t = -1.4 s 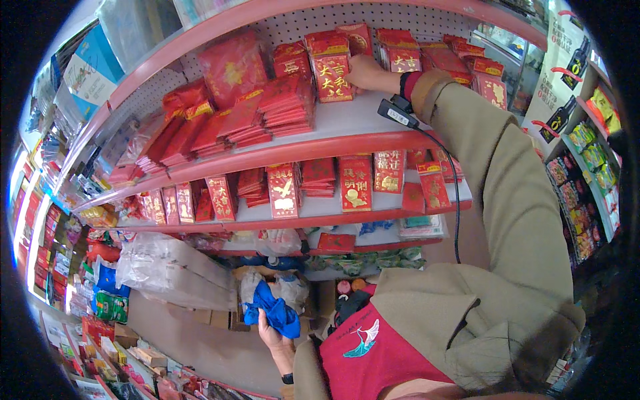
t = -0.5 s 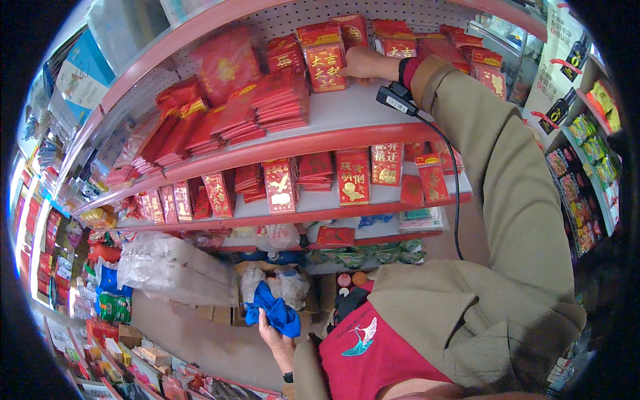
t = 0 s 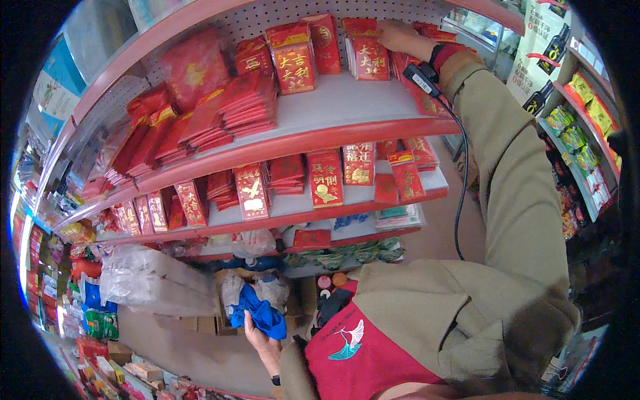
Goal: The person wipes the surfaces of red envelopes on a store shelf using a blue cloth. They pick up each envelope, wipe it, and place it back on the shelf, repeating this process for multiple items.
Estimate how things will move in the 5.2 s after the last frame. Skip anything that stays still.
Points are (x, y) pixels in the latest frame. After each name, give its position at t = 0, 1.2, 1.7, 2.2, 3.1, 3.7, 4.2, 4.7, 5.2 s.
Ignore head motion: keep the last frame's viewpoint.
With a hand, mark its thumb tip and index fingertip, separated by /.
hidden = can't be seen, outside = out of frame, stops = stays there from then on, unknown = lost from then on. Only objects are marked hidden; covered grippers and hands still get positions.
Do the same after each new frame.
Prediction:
blue cloth: (259, 312) (261, 314) (260, 315) (259, 317) (271, 293) (322, 246) (327, 273) (343, 273) (292, 240)
bunch of red envelope packs with gold characters: (368, 52) (368, 52) (368, 52) (366, 53) (378, 58) (355, 223) (336, 200) (356, 199) (365, 196)
left hand: (246, 311)/(252, 301) (248, 313)/(255, 303) (247, 312)/(253, 302) (246, 317)/(252, 307) (260, 292)/(260, 282) (344, 251)/(335, 231) (320, 236)/(321, 225) (337, 235)/(339, 224) (267, 217)/(263, 203)
right hand: (380, 38)/(378, 33) (369, 40)/(376, 24) (364, 46)/(374, 32) (353, 48)/(345, 36) (373, 60)/(360, 55) (369, 211)/(359, 209) (383, 183)/(379, 164) (371, 225)/(354, 209) (371, 217)/(358, 204)

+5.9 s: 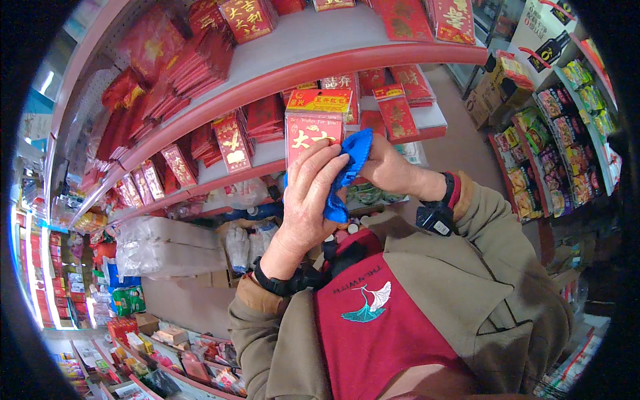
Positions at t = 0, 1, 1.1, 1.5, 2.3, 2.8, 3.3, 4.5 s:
blue cloth: (346, 170) (296, 226) (297, 227) (297, 227) (286, 233) (287, 231) (302, 227) (303, 165)
bunch of red envelope packs with gold characters: (315, 135) (299, 171) (299, 171) (294, 170) (286, 173) (284, 172) (301, 164) (307, 193)
left hand: (343, 182)/(345, 156) (298, 185)/(301, 174) (294, 183)/(299, 173) (278, 184)/(285, 172) (262, 193)/(269, 179) (265, 190)/(270, 178) (284, 185)/(290, 173) (300, 186)/(300, 174)
right hand: (343, 166)/(330, 151) (327, 183)/(312, 175) (327, 180)/(312, 173) (328, 180)/(311, 175) (327, 174)/(318, 178) (321, 168)/(305, 169) (319, 203)/(297, 180) (326, 164)/(312, 149)

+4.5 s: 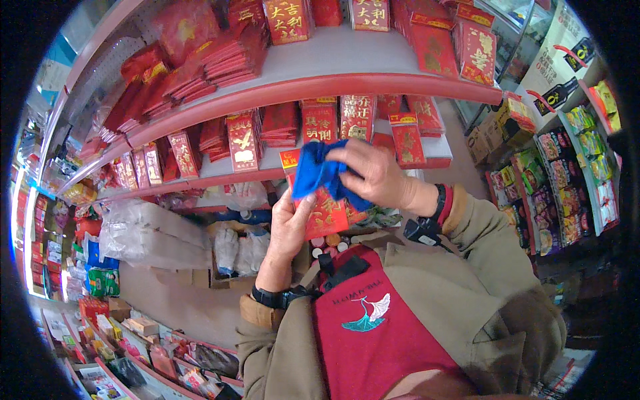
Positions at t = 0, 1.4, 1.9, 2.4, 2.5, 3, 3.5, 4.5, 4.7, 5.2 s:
blue cloth: (322, 173) (319, 177) (331, 201) (360, 200) (362, 203) (374, 204) (388, 195) (445, 194) (446, 193) (441, 191)
bunch of red envelope packs with gold characters: (318, 202) (308, 195) (282, 174) (320, 185) (323, 186) (337, 175) (350, 176) (283, 5) (286, 5) (280, 16)
left hand: (312, 194)/(314, 182) (300, 191)/(295, 169) (281, 185)/(270, 165) (317, 194)/(302, 168) (321, 194)/(306, 168) (330, 181)/(316, 157) (327, 174)/(330, 163) outside (265, 1)/outside (260, 12)/(255, 2)
right hand: (344, 176)/(333, 159) (347, 188)/(327, 172) (359, 205)/(337, 195) (352, 193)/(337, 173) (353, 199)/(333, 175) (355, 206)/(340, 170) (374, 206)/(358, 176) (444, 204)/(444, 184) stops

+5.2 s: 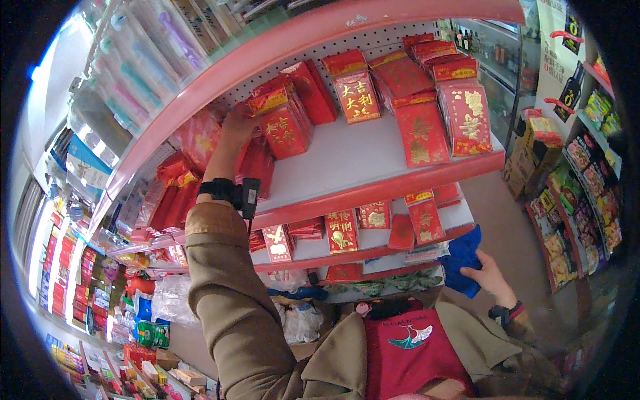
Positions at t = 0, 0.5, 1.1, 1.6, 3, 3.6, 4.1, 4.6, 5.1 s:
blue cloth: (461, 262) (464, 264) (482, 263) (485, 254) (397, 230) (289, 275) (299, 309) (302, 296) (301, 291)
bunch of red envelope packs with gold characters: (354, 88) (354, 88) (354, 88) (349, 92) (322, 254) (294, 279) (289, 264) (294, 263) (297, 267)
left hand: (262, 120)/(255, 108) (299, 109)/(294, 104) (358, 100)/(331, 114) (347, 107)/(329, 117) (313, 265)/(306, 266) (280, 284)/(297, 253) (266, 277)/(293, 257) (279, 280)/(302, 263) (283, 281)/(301, 265)
right hand: (461, 271)/(462, 250) (463, 274)/(464, 255) (483, 274)/(483, 259) (486, 264)/(486, 249) (405, 252)/(398, 228) (311, 287)/(291, 266) (318, 318)/(296, 316) (322, 302)/(300, 297) (323, 300)/(302, 293)

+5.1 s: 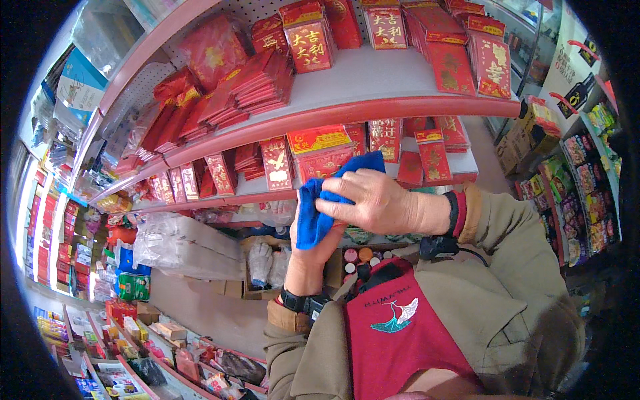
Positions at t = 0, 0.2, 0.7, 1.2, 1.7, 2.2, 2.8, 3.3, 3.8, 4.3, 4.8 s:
blue cloth: (322, 203) (334, 222) (382, 182) (390, 209) (387, 200) (371, 179) (330, 169) (336, 195) (353, 206) (395, 206) (412, 212)
bunch of red envelope packs with gold characters: (324, 170) (317, 173) (318, 182) (334, 185) (331, 181) (330, 179) (340, 193) (335, 172) (344, 171) (334, 181) (368, 176)
left hand: (298, 193)/(321, 175) (306, 195)/(315, 175) (314, 203)/(304, 182) (319, 205)/(317, 189) (303, 202)/(305, 187) (327, 202)/(321, 181) (338, 205)/(334, 182) (318, 205)/(329, 189) (330, 203)/(337, 183) (320, 205)/(329, 184) (344, 195)/(347, 178)
right hand: (345, 215)/(323, 204) (352, 231)/(336, 226) (372, 178)/(367, 165) (364, 200)/(350, 175) (365, 195)/(354, 172) (353, 189)/(353, 167) (347, 192)/(335, 164) (355, 223)/(334, 208) (367, 235)/(349, 229) (383, 201)/(374, 181) (395, 207)/(397, 199)

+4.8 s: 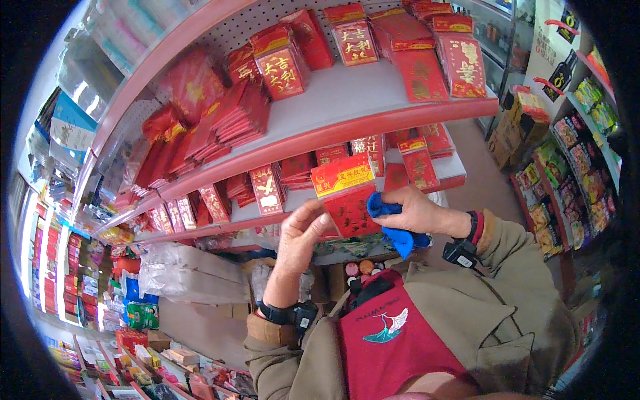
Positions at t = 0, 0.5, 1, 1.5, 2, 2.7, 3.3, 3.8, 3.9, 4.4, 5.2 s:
blue cloth: (396, 226) (410, 218) (463, 222) (471, 230) (468, 225) (481, 226) (487, 221) (473, 218) (471, 219) (452, 218) (448, 230)
bunch of red envelope packs with gold characters: (347, 197) (353, 156) (274, 47) (282, 57) (281, 61) (291, 37) stops
red envelope pack with gold characters: (352, 35) (352, 35) (352, 35) (352, 35) (352, 35) (352, 35) (348, 39) (346, 35) (344, 35) (311, 94) (311, 69)
red envelope pack with gold characters: hidden hidden hidden hidden hidden hidden hidden hidden hidden (333, 82) (351, 95)
left hand: (327, 217)/(328, 200) (313, 161)/(316, 151) (246, 53)/(247, 50) (258, 67)/(258, 58) (250, 62)/(241, 53) (362, 52)/(337, 63) (348, 53)/(329, 58) (341, 49)/(333, 49) (340, 47)/(334, 47) (296, 113)/(293, 111) (300, 84)/(298, 81)
right hand: (378, 223)/(381, 215) (398, 217)/(400, 202) (456, 211)/(458, 203) (468, 216)/(470, 212) (464, 214)/(464, 207) (478, 213)/(480, 210) (483, 210)/(486, 211) (468, 208)/(470, 204) (466, 208)/(466, 205) (443, 209)/(444, 204) (439, 222)/(443, 217)

